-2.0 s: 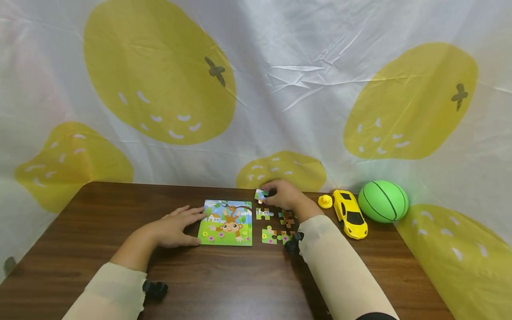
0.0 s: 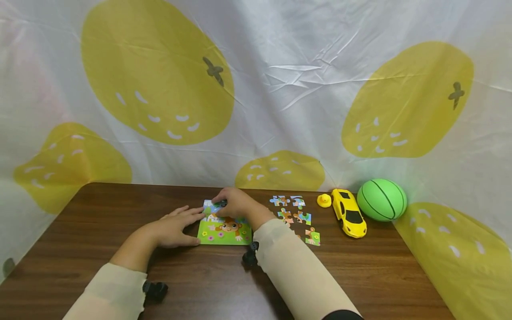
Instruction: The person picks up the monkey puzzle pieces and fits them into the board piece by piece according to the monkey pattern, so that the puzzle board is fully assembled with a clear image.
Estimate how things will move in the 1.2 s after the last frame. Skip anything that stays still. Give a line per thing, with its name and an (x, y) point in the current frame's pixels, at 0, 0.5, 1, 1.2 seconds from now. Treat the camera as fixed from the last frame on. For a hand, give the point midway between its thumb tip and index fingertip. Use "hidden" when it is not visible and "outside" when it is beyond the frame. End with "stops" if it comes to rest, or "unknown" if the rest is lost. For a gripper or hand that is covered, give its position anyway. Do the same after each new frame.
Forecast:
right hand: (219, 205) (219, 205) (222, 202) (231, 199)

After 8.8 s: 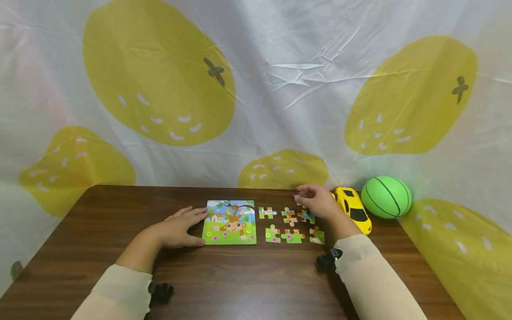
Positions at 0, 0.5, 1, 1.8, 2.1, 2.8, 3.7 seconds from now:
tree branch corner puzzle piece: (299, 199) (300, 199) (300, 200) (298, 200) (299, 198) (299, 201) (288, 198)

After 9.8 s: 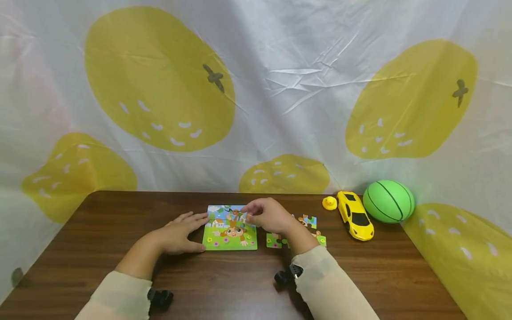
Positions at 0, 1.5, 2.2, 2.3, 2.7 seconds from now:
edge puzzle piece with white house: (241, 218) (215, 222) stops
right hand: (248, 213) (221, 220) (221, 219) (222, 218) (237, 209)

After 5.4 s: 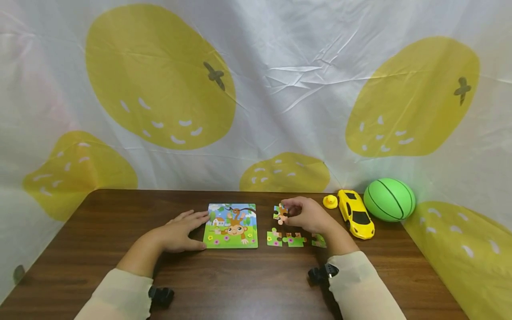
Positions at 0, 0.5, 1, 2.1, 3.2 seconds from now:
monkey body puzzle piece: (281, 214) (258, 213) (238, 218) (233, 224) (231, 224)
right hand: (284, 209) (262, 209) (242, 211) (236, 220) (232, 218)

